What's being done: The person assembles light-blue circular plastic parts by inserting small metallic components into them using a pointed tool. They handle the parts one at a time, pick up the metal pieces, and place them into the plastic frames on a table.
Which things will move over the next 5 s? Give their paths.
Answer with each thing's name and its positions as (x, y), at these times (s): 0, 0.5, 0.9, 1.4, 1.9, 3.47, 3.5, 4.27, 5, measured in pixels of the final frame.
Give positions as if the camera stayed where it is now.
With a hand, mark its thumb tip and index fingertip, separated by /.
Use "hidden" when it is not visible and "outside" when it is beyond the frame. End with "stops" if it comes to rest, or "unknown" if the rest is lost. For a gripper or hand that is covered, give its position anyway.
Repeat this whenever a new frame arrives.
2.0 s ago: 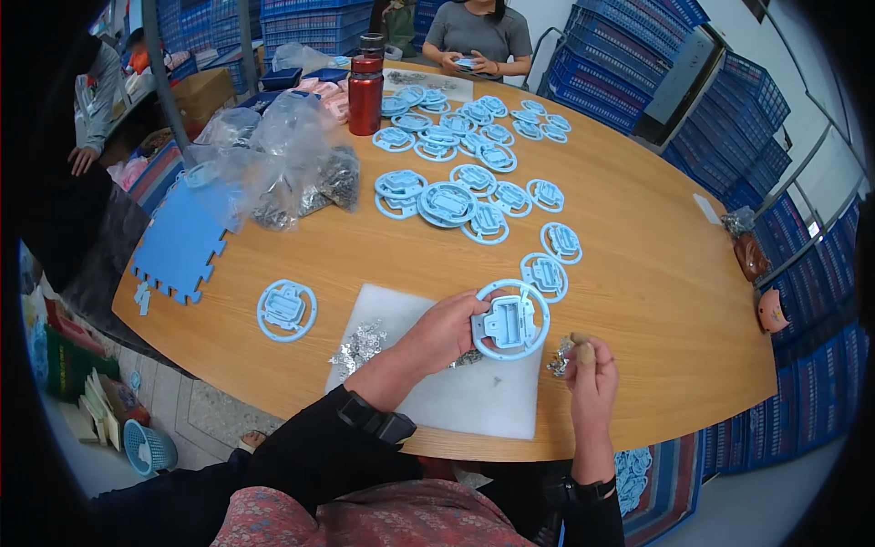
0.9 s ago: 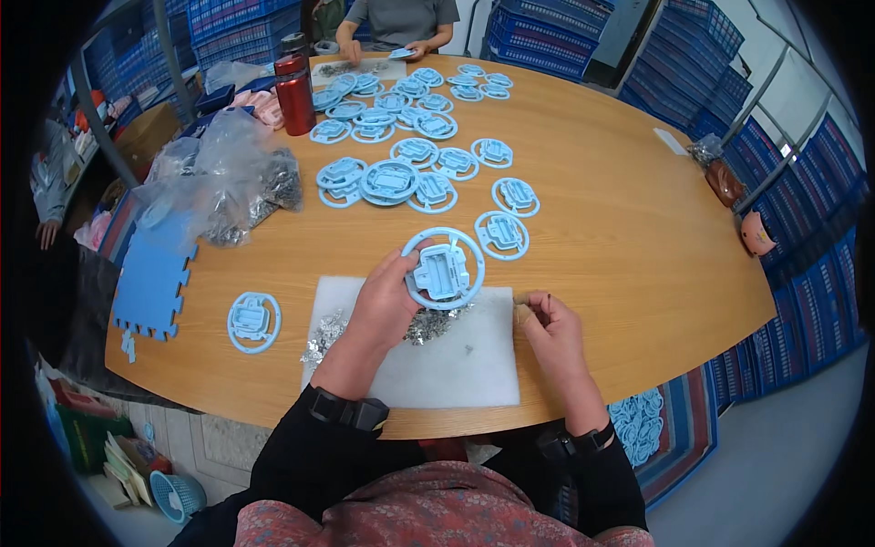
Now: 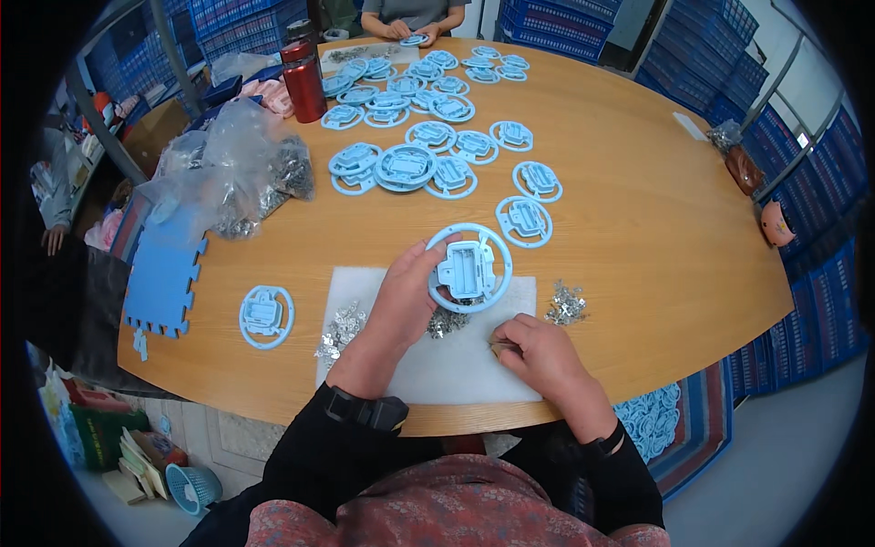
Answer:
light-blue circular plastic frame: (468, 268) (464, 278) (465, 282) (466, 282) (463, 282) (465, 286) (465, 286) (481, 328) (482, 334)
thin pointed metal tool: hidden hidden hidden hidden (576, 265) (552, 281) (552, 282) (547, 295) (549, 292)
left hand: (437, 244)/(458, 237) (442, 245)/(461, 246) (448, 249)/(462, 245) (446, 248)/(462, 243) (442, 246)/(455, 243) (449, 252)/(462, 243) (449, 252)/(462, 243) (498, 302)/(499, 299) (500, 304)/(500, 302)
right hand: (501, 351)/(500, 340) (510, 339)/(512, 329) (512, 339)/(515, 327) (543, 317)/(541, 302) (574, 284)/(577, 275) (533, 304)/(538, 296) (533, 304)/(538, 297) (524, 304)/(523, 289) (526, 303)/(523, 295)

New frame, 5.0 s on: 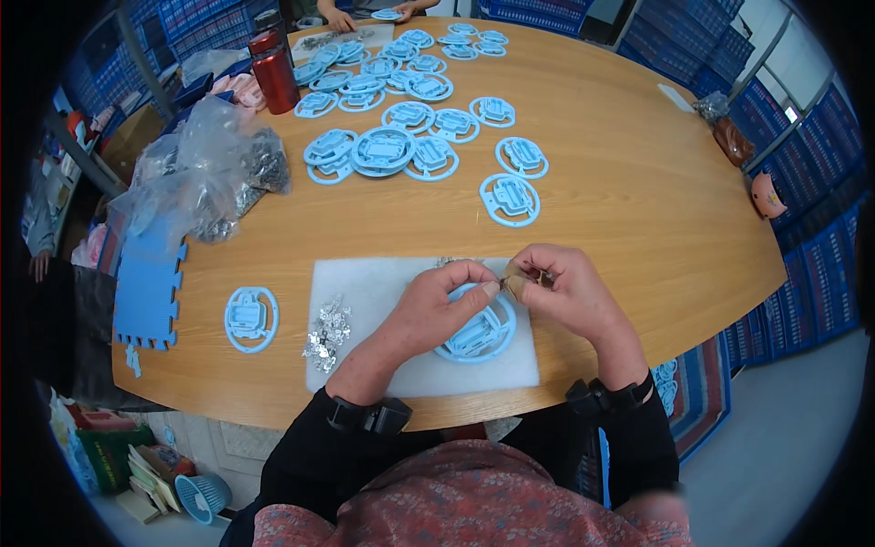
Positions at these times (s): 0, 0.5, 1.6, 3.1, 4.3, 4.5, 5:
light-blue circular plastic frame: (474, 323) (471, 327) (477, 303) (500, 295) (484, 300) (479, 293) (431, 327)
thin pointed metal tool: (541, 276) (537, 280) (550, 299) (578, 278) (576, 284) (559, 315) (523, 311)
small metal spring contact: (500, 283) (493, 283) (511, 308) (535, 291) (530, 298) (525, 320) (509, 329)
left hand: (491, 291)/(491, 288) (483, 278)/(490, 287) (468, 265)/(487, 253) (474, 283)/(491, 262) (482, 294)/(485, 264) (477, 288)/(474, 253) (422, 319)/(418, 280)
right hand: (518, 289)/(515, 280) (519, 292)/(509, 276) (518, 312)/(512, 313) (542, 289)/(537, 295) (538, 298)/(531, 295) (537, 325)/(536, 322) (523, 329)/(526, 321)

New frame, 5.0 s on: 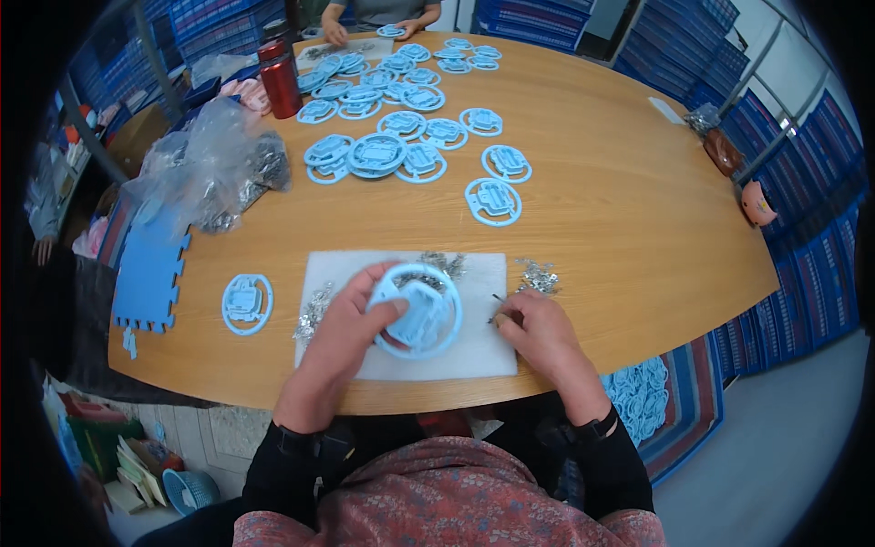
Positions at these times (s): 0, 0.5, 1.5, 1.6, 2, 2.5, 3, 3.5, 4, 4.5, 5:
light-blue circular plastic frame: (414, 312) (424, 375) (385, 375) (385, 376) (392, 377) (385, 365) (414, 371) (415, 365) stops
thin pointed metal tool: (505, 305) (523, 295) (342, 279) (339, 280) (346, 253) (434, 314) (443, 344) (432, 346) hidden hidden hidden
small flat metal contact: hidden hidden (341, 292) (339, 293) (364, 308) (405, 330) (419, 346) hidden hidden hidden hidden
left hand: (405, 302)/(404, 269) (420, 372)/(420, 334) (379, 370)/(383, 342) (379, 374)/(384, 344) (385, 374)/(393, 340) (373, 365)/(376, 327) (401, 371)/(402, 331) (407, 362)/(411, 326) stops
right hand: (504, 322)/(508, 316) (516, 314)/(514, 297) (349, 285)/(341, 278) (347, 284)/(341, 278) (345, 267)/(349, 258) (420, 335)/(417, 326) (434, 357)/(434, 344) (433, 354)/(433, 339) (439, 358)/(420, 332) (435, 367)/(423, 337) (453, 357)/(433, 341)

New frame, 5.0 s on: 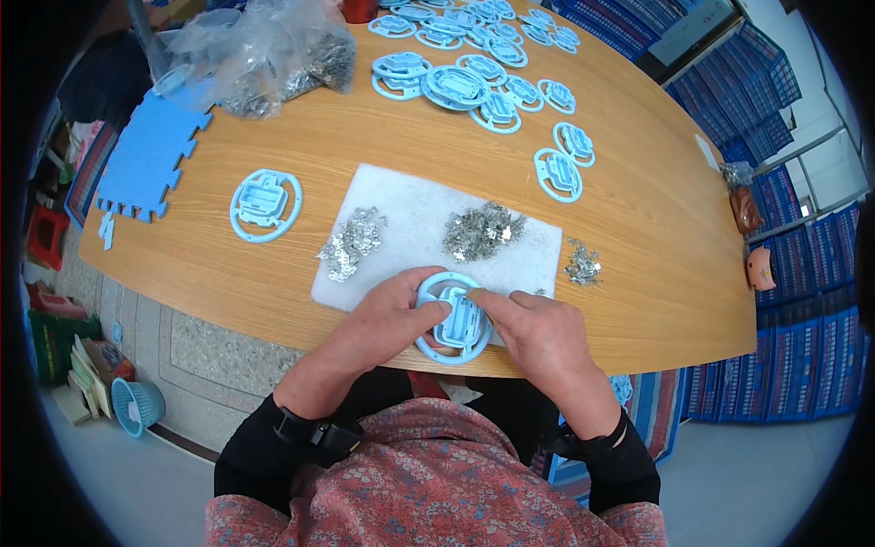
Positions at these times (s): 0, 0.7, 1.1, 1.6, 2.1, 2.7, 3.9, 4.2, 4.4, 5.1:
light-blue circular plastic frame: (454, 319) (449, 319) (465, 322) (487, 345) (459, 333) (474, 296) (471, 325) (474, 323) (470, 329) (475, 333)
thin pointed metal tool: hidden hidden (514, 299) (530, 304) (533, 301) hidden (578, 232) (563, 260) (538, 271) (535, 283)
small metal spring contact: hidden hidden hidden hidden hidden hidden (563, 245) (540, 273) (520, 282) (509, 294)
left hand: (449, 309)/(458, 280) (447, 313)/(452, 280) (451, 313)/(460, 276) (470, 321)/(485, 280) (476, 315)/(500, 307) (466, 272)/(477, 254) (472, 288)/(482, 290) (474, 284)/(483, 284) (471, 288)/(478, 286) (495, 296)/(491, 294)
right hand: (498, 321)/(483, 298) (494, 331)/(477, 306) (517, 318)/(517, 302) (525, 326)/(511, 321) (491, 324)/(504, 331) (508, 349)/(517, 317) (573, 249)/(579, 249) (554, 284)/(558, 278) (535, 295)/(541, 287) (529, 306)/(530, 296)

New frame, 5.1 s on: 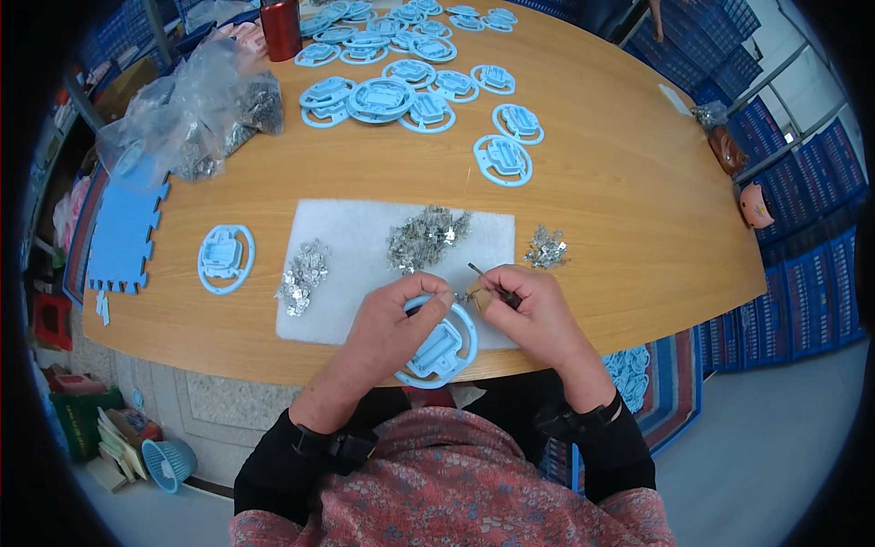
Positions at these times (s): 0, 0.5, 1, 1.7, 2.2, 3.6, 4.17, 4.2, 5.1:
light-blue circular plastic frame: (435, 342) (432, 332) (431, 332) (432, 331) (431, 333) (407, 323) (431, 340) (436, 343) (597, 380)
thin pointed metal tool: (487, 280) (487, 303) (474, 305) hidden hidden hidden hidden hidden hidden
left hand: (446, 302)/(445, 300) (427, 293)/(440, 286) (421, 290)/(433, 285) (424, 292)/(434, 286) (422, 292)/(433, 287) (412, 291)/(452, 290) (433, 308)/(490, 302) (443, 317)/(496, 309) (508, 347)/(517, 347)
right hand: (484, 305)/(486, 294) (477, 322)/(477, 309) (469, 319)/(469, 304) (488, 334)/(469, 305) (482, 336)/(462, 312) (437, 372)/(418, 338) (516, 327)/(507, 309) (517, 326)/(507, 309) (629, 387)/(621, 386)

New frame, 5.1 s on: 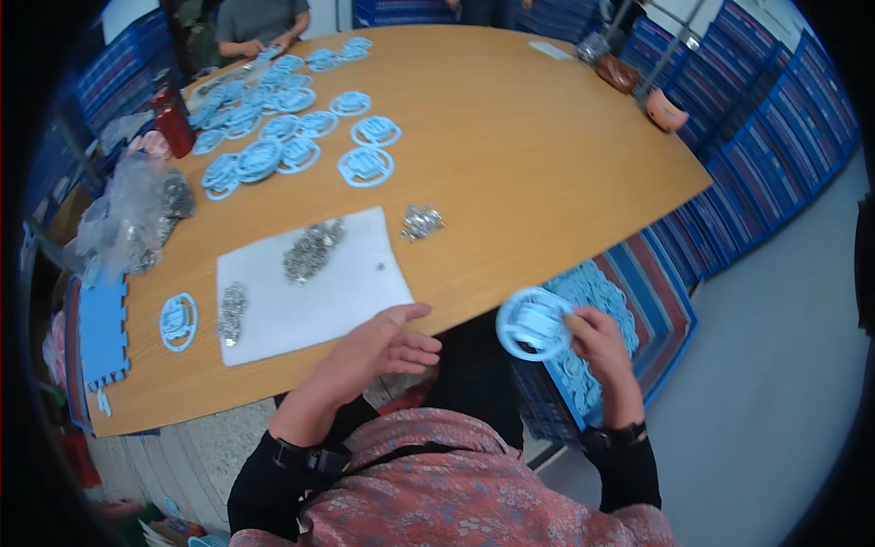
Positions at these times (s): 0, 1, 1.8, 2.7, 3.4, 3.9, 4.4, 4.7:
light-blue circular plastic frame: (365, 167) (367, 167) (315, 282) (332, 311) (336, 307) (340, 308) (342, 306) (346, 311)
thin pointed metal tool: hidden hidden (399, 235) (371, 256) (374, 233) (371, 284) (374, 305) (401, 264)
small metal spring contact: (380, 267) (380, 267) (380, 267) (353, 271) (361, 268) hidden hidden hidden
left hand: (398, 310)/(422, 313) (350, 322)/(359, 314) (288, 278)/(306, 266) (339, 276)/(347, 277) (336, 273)/(348, 273) (328, 273)/(345, 274) (328, 274)/(344, 275) (330, 283)/(350, 276)
right hand: (569, 318)/(564, 321) (369, 174)/(389, 157) (402, 252)/(400, 237) (375, 275)/(368, 260) (369, 271)/(373, 266) (372, 301)/(367, 281) (383, 308)/(365, 278) (375, 284)/(373, 290)

